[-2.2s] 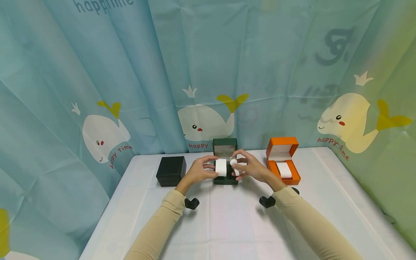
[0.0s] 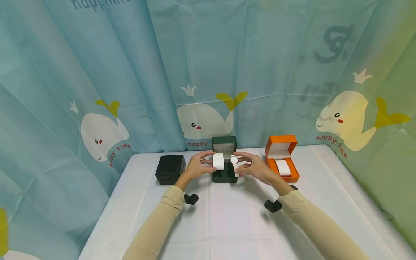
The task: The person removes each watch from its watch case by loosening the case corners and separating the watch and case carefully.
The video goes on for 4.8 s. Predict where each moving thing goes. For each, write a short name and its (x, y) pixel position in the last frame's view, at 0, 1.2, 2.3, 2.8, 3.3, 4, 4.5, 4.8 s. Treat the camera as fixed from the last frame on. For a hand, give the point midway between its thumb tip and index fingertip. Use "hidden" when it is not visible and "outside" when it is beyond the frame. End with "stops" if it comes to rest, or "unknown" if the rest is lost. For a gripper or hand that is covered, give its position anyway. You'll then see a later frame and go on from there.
white wristwatch: (235, 163) (229, 180) (223, 191) (225, 193) stops
right hand: (234, 162) (228, 182) (222, 193) (223, 194) (225, 194) (225, 193) stops

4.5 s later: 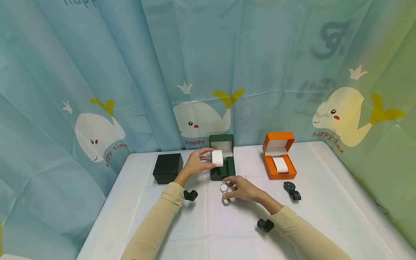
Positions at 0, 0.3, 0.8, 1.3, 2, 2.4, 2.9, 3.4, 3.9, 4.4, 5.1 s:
white watch cushion: (217, 158) (218, 158) (218, 159) (220, 160) (221, 163) (223, 163) stops
left hand: (215, 158) (215, 158) (216, 158) (218, 161) (220, 163) stops
right hand: (223, 189) (223, 188) (225, 188) (228, 187) (234, 184) (236, 182) (239, 178) stops

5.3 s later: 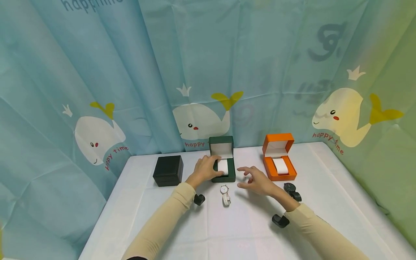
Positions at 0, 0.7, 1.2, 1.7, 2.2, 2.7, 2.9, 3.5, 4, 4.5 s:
left hand: (223, 166) (220, 165) (211, 164) (200, 162) (184, 162) (169, 163) (166, 163) (161, 165) (160, 167) (158, 170)
right hand: (238, 178) (236, 175) (232, 171) (222, 167) (212, 165) (199, 167) (194, 168) (184, 168) (180, 168) (178, 168)

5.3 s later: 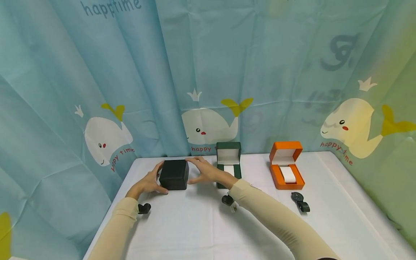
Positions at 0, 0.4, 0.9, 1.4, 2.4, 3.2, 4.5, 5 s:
right hand: (185, 171) (184, 171) (181, 171) (177, 173) (178, 173) (178, 173) (177, 169) (177, 166)

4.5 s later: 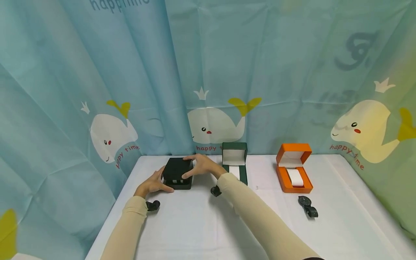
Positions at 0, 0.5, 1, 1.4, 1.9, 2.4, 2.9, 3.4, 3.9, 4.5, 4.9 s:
right hand: (182, 168) (182, 166) (182, 161) (184, 155) (187, 149) (188, 147) (187, 147) (187, 147) (187, 149) (189, 155) (187, 160)

